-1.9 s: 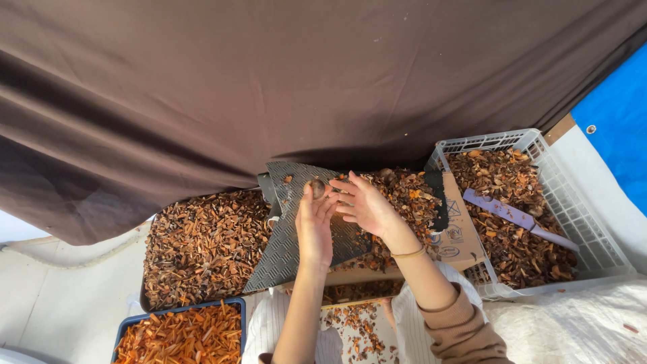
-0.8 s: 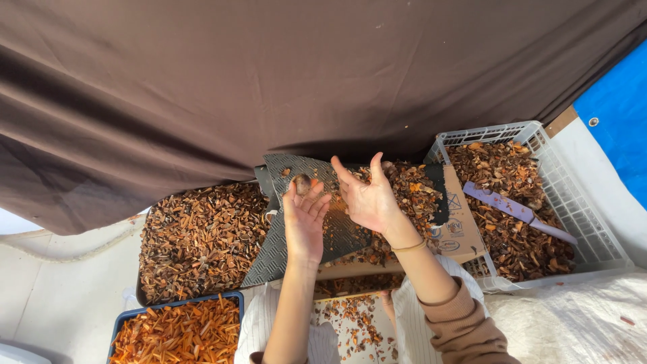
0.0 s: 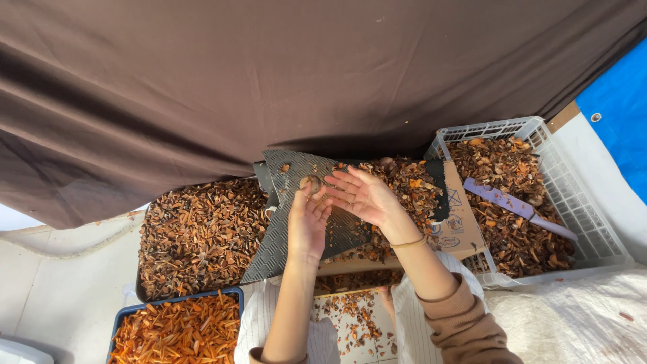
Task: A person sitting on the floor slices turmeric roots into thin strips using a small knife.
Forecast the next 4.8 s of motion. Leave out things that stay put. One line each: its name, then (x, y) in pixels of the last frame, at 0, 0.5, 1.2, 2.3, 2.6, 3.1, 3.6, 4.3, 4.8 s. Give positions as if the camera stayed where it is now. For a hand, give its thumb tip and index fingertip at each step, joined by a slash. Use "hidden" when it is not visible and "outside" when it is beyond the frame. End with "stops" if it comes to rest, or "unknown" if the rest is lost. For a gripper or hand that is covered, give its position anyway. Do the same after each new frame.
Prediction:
round brown root: (310, 185) (314, 187) (315, 188) (317, 189) (330, 182) (329, 186) stops
left hand: (304, 184)/(316, 183) (309, 184)/(318, 188) (309, 185)/(317, 190) (310, 184)/(320, 190) (327, 182)/(337, 189) (328, 183)/(334, 187) (321, 185)/(331, 190) stops
right hand: (351, 165)/(336, 171) (355, 165)/(346, 171) (352, 170)/(347, 172) (350, 169)/(343, 173) (360, 157)/(347, 165) (371, 192)/(378, 191) (378, 152)/(384, 189) (373, 185)/(379, 195) (384, 151)/(343, 161)

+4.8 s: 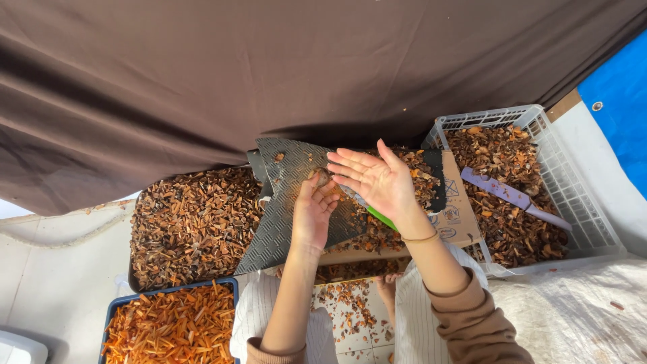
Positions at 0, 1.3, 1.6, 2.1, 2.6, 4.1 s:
round brown root: (319, 178) (319, 179) (320, 179) (319, 179) (320, 179) (295, 182)
small light-blue-handled knife: (365, 195) (365, 195) (365, 195) (365, 195) (365, 195) (365, 171)
left hand: (313, 175)/(327, 178) (314, 176)/(328, 179) (314, 176)/(328, 179) (313, 176)/(329, 179) (313, 176)/(329, 180) (297, 182)/(301, 181)
right hand: (381, 140)/(338, 151) (387, 136)/(341, 148) (390, 136)/(341, 148) (391, 136)/(344, 148) (362, 152)/(356, 156) (363, 176)/(367, 176)

